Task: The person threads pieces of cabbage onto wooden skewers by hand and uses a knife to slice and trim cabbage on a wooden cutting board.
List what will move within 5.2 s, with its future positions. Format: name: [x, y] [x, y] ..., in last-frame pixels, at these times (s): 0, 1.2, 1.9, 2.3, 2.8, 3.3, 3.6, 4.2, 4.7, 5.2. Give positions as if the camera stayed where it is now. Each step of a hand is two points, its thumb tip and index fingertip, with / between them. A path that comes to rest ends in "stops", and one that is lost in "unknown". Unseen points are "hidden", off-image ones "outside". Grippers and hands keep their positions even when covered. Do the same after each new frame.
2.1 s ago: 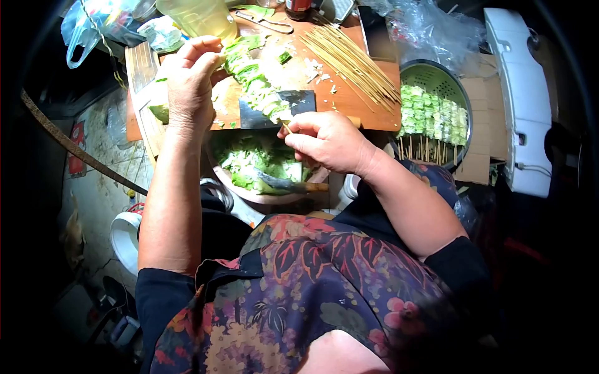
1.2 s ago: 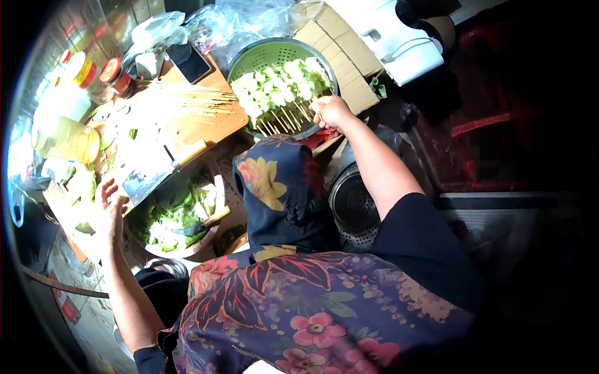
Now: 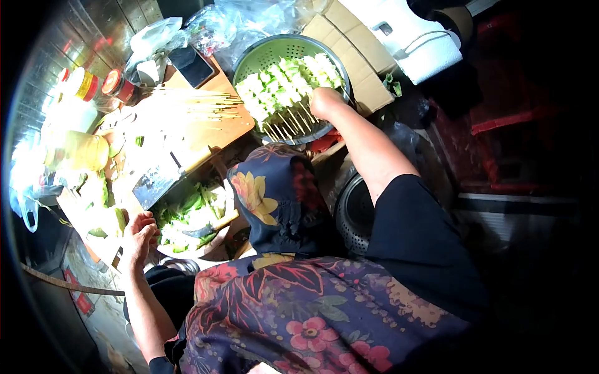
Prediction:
cleaver with wooden handle: [166, 178] [153, 182] [149, 181] [148, 180] [151, 177] [159, 160] [123, 176] stops
leafy green cabbage wedge: [114, 222] [109, 223] [121, 201] [128, 194] [122, 196] [129, 194] [129, 195] stops
left hand: [152, 226]/[151, 216] [113, 222]/[98, 213] [114, 198]/[114, 195] [125, 196]/[122, 193] [119, 198]/[118, 196] [125, 197]/[125, 195] [131, 199]/[128, 197] [132, 201]/[125, 191] stops
right hand: [318, 105]/[317, 106] [174, 202]/[173, 194] [164, 185]/[161, 174] [171, 172]/[171, 168] [196, 160]/[194, 158] [210, 144]/[210, 141] [164, 165]/[162, 154] [137, 196]/[128, 185] stops

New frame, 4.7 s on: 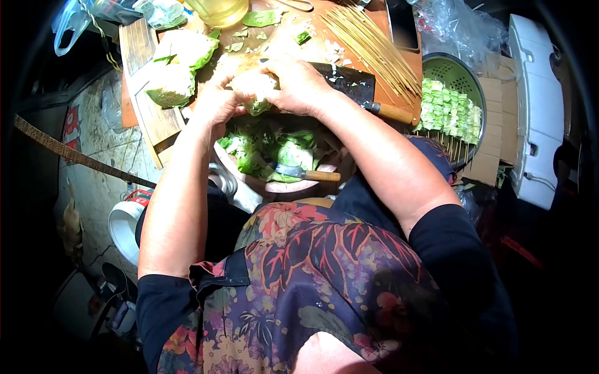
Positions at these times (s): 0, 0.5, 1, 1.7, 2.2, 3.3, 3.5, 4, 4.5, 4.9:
cleaver with wooden handle: [348, 89] [348, 89] [348, 89] [348, 89] [348, 89] [348, 89] [348, 89] [352, 92] [378, 104] [338, 87]
leafy green cabbage wedge: [253, 90] [254, 91] [254, 91] [254, 91] [253, 92] [224, 73] [223, 74] [215, 78] stops
left hand: [253, 94]/[246, 74] [249, 97]/[247, 75] [251, 98]/[248, 77] [254, 92]/[239, 76] [255, 90]/[244, 72] [217, 73]/[208, 56] [213, 78]/[202, 56] [280, 72]/[268, 78] [280, 67]/[273, 71] [275, 63]/[271, 67]
right hand: [265, 90]/[264, 72] [265, 90]/[266, 73] [259, 87]/[266, 72] [260, 89]/[268, 72] [267, 86]/[269, 71] [275, 80]/[269, 62] [270, 89]/[265, 68] [371, 104]/[367, 84] [395, 128]/[388, 114] [348, 116]/[343, 108]

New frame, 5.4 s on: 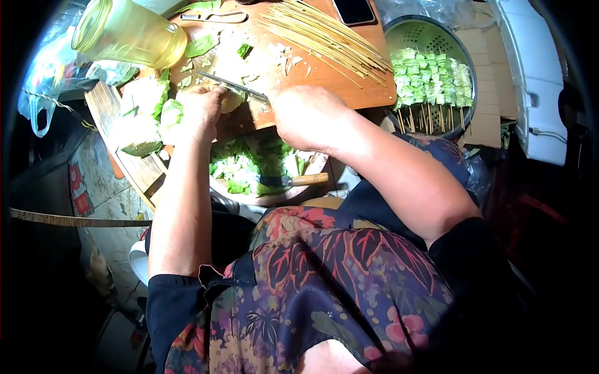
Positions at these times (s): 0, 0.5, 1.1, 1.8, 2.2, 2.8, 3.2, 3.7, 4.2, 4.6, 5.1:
cleaver with wooden handle: [243, 90] [258, 73] [244, 92] [244, 93] [246, 94] [242, 94] [236, 89] [224, 90] [239, 54] [235, 79] [233, 86]
pale cabbage heart piece: [231, 98] [233, 96] [233, 95] [231, 96] [232, 96] [233, 96] [232, 95] [226, 113] stops
small pale cabbage chunk: hidden hidden hidden hidden hidden hidden hidden [236, 83] [236, 83] [224, 81] [224, 80]
left hand: [223, 86]/[223, 91] [225, 92]/[221, 85] [227, 92]/[218, 92] [227, 92]/[218, 92] [226, 92]/[218, 91] [227, 91]/[218, 91] [228, 91]/[220, 91] [221, 98]/[211, 95] [228, 91]/[229, 71] [229, 82]/[209, 74] [226, 85]/[216, 79]
right hand: [290, 116]/[285, 109] [296, 104]/[293, 95] [293, 119]/[284, 99] [294, 122]/[289, 109] [296, 123]/[294, 114] [295, 126]/[289, 113] [280, 118]/[274, 105] [270, 117]/[269, 107] [273, 93]/[278, 82] [280, 112]/[280, 102] [280, 115]/[281, 109]

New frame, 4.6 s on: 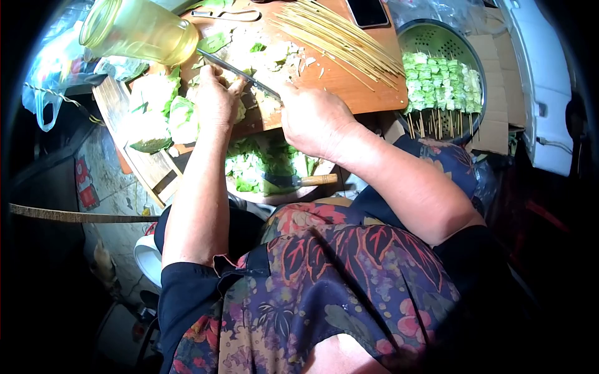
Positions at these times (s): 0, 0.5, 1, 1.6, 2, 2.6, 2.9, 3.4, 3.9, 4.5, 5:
cleaver with wooden handle: [249, 79] [247, 86] [248, 85] [257, 70] [257, 67] [249, 94] [248, 104] [256, 98] [251, 108] [252, 98] [255, 110]
pale cabbage heart piece: [238, 111] [238, 111] [238, 111] [238, 111] [238, 111] [238, 111] [239, 110] [247, 115] [251, 116] [244, 106] [241, 105]
left hand: [242, 81]/[221, 73] [238, 84]/[228, 77] [243, 81]/[230, 77] [234, 78]/[222, 68] [228, 79]/[219, 60] [231, 114]/[227, 102] [236, 109]/[232, 107] [241, 108]/[241, 111] [247, 106]/[250, 116] [236, 112]/[230, 103] [234, 104]/[226, 96]
right hand: [294, 115]/[294, 104] [294, 118]/[295, 111] [291, 115]/[294, 109] [297, 106]/[293, 95] [291, 100]/[293, 91] [298, 129]/[295, 115] [295, 136]/[295, 126] [293, 138]/[294, 126] [293, 143]/[291, 138] [296, 141]/[292, 130] [308, 135]/[305, 129]

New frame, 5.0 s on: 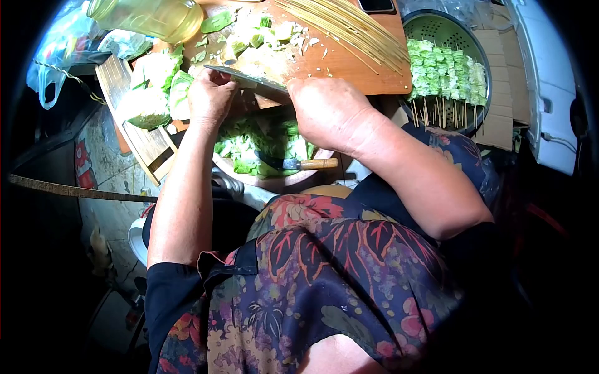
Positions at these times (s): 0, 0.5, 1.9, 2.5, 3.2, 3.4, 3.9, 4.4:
cleaver with wooden handle: [256, 81] [257, 78] [256, 76] [260, 53] [242, 68] [233, 76] [233, 77] [228, 95]
leafy green cabbage wedge: [181, 94] [181, 94] [181, 94] [181, 94] [187, 96] [187, 95] [197, 92] [218, 108]
pale cabbage heart piece: [242, 81] [245, 80] [241, 79] [242, 57] hidden hidden hidden hidden
left hand: [236, 80]/[228, 73] [234, 80]/[226, 76] [241, 77]/[237, 77] [242, 59]/[233, 56] [176, 100]/[159, 90] [182, 98]/[163, 93] [189, 98]/[179, 99] [205, 102]/[205, 96]
right hand: [309, 108]/[306, 103] [303, 96]/[297, 91] [301, 104]/[297, 99] [302, 81]/[300, 77] [289, 94]/[290, 88] [285, 102]/[283, 94] [284, 102]/[281, 94] [277, 113]/[278, 109]

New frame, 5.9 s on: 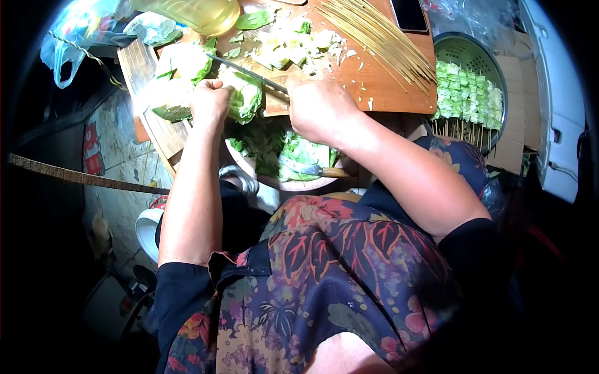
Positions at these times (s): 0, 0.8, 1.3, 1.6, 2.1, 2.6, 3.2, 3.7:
cleaver with wooden handle: [256, 77] [251, 90] [248, 93] [264, 72] [296, 80] [302, 107] stops
leafy green cabbage wedge: [241, 94] [243, 97] [226, 104] [221, 104] [213, 103] stops
green cabbage slice: hidden hidden [244, 77] [247, 78] [266, 82] [279, 86] [280, 87] [277, 96]
left hand: [228, 89]/[221, 86] [231, 88]/[224, 89] [215, 89]/[202, 87] [229, 81]/[219, 69] [261, 85]/[257, 87] [269, 90]/[271, 94] [273, 90]/[274, 93] [272, 94]/[270, 97]
right hand: [302, 106]/[301, 100] [297, 119]/[298, 120] [290, 118]/[288, 111] [300, 100]/[304, 95] [337, 118]/[335, 109] [345, 143]/[344, 135] [343, 132]/[340, 126] [343, 141]/[340, 134]

